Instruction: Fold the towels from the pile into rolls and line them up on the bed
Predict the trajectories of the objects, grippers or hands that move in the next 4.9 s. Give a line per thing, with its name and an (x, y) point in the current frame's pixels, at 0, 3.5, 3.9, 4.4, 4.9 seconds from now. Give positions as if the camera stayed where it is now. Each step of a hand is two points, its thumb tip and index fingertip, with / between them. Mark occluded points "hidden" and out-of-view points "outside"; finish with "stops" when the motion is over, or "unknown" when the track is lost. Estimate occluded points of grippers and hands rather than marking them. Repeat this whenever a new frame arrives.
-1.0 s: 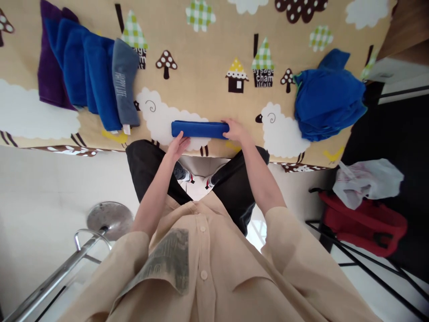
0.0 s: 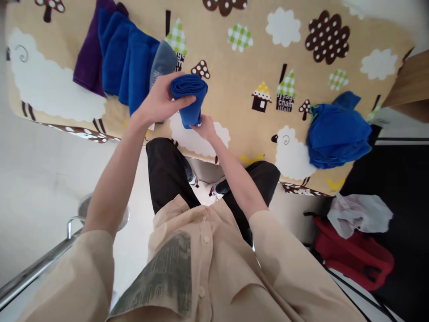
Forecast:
rolled blue towel: (190, 99) (170, 91) stops
blue towel with white tag: (339, 134) (241, 175) (226, 185) (219, 189) (220, 184)

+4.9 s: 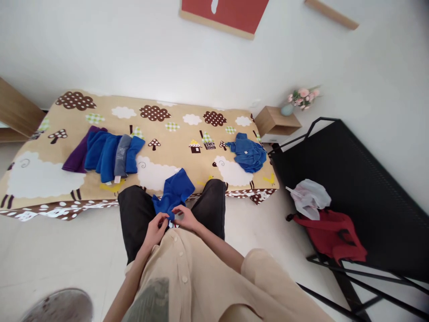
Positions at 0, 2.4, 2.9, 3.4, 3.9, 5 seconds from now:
blue towel with white tag: (174, 192) (169, 211) (185, 183) (200, 155) (198, 153) (192, 157)
left hand: (167, 219)/(170, 218) (82, 218)/(83, 209) (79, 163)/(79, 163) (109, 137)/(111, 138) (138, 135)/(137, 136) (146, 173)/(148, 174)
right hand: (171, 222)/(172, 214) (253, 202)/(257, 203) (264, 174)/(263, 172) (272, 158)/(271, 156) (249, 143)/(250, 143) (233, 173)/(231, 173)

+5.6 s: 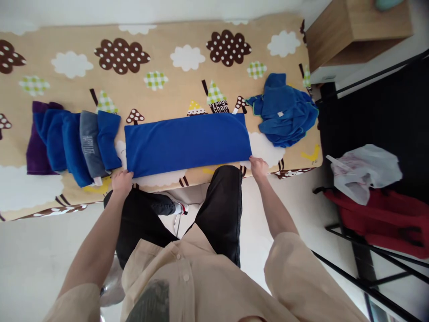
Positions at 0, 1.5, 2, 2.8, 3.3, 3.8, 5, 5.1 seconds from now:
blue towel with white tag: (188, 144) (177, 144) (177, 144) (173, 139) (167, 123) stops
left hand: (129, 178)/(133, 179) (171, 155)/(169, 152) (172, 156)/(170, 153) stops
right hand: (253, 162)/(248, 159) (191, 143)/(190, 134) (226, 130)/(228, 120) (243, 112)/(245, 114) (212, 130)/(214, 121) (229, 122)/(236, 112) (187, 160)/(189, 150) (187, 159)/(190, 150)

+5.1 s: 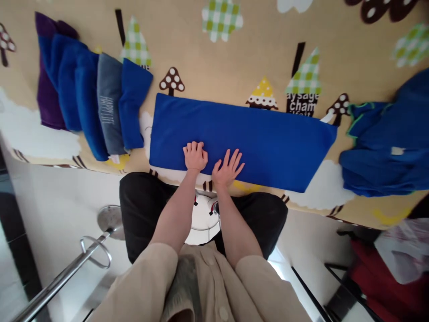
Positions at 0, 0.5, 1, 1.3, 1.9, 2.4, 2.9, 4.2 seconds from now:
left hand: (202, 150)/(203, 146) (188, 149)/(185, 135) (215, 155)/(219, 140) (219, 134)/(224, 120) (188, 139)/(186, 124) (187, 161)/(182, 146) (189, 161)/(186, 143) (190, 289)/(194, 270)
right hand: (221, 163)/(229, 149) (220, 163)/(228, 149) (219, 163)/(226, 149) (219, 163)/(226, 149) (217, 160)/(225, 147) (216, 159)/(225, 147) (221, 160)/(229, 147) (247, 272)/(253, 256)

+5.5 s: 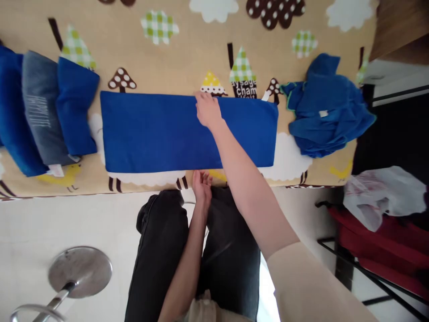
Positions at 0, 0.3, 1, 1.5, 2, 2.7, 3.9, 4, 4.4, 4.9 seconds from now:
blue towel with white tag: (191, 132) (189, 131) (195, 128) (202, 120) hidden hidden (191, 132) (191, 133) (191, 136) (190, 144)
left hand: (197, 171)/(199, 172) (199, 164)/(200, 174) (197, 171)/(199, 186) (142, 167)/(149, 173) unknown
right hand: (197, 99)/(193, 96) (193, 98)/(198, 96) (203, 77)/(202, 70) outside unknown

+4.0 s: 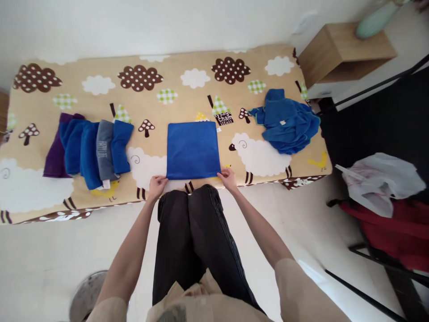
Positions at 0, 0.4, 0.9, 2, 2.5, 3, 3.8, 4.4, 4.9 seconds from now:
left hand: (168, 178)/(167, 179) (167, 181)/(166, 182) (170, 182)/(169, 185) (168, 131)/(167, 131) (168, 131)/(164, 128) (181, 131)/(175, 122) (191, 164)/(191, 153) (166, 183)/(161, 173) (169, 176)/(164, 175)
right hand: (216, 172)/(221, 171) (220, 176)/(225, 173) (218, 176)/(225, 174) (208, 122)/(212, 125) (209, 122)/(213, 122) (197, 131)/(197, 122) (195, 164)/(194, 153) (218, 175)/(219, 166) (217, 169)/(223, 170)

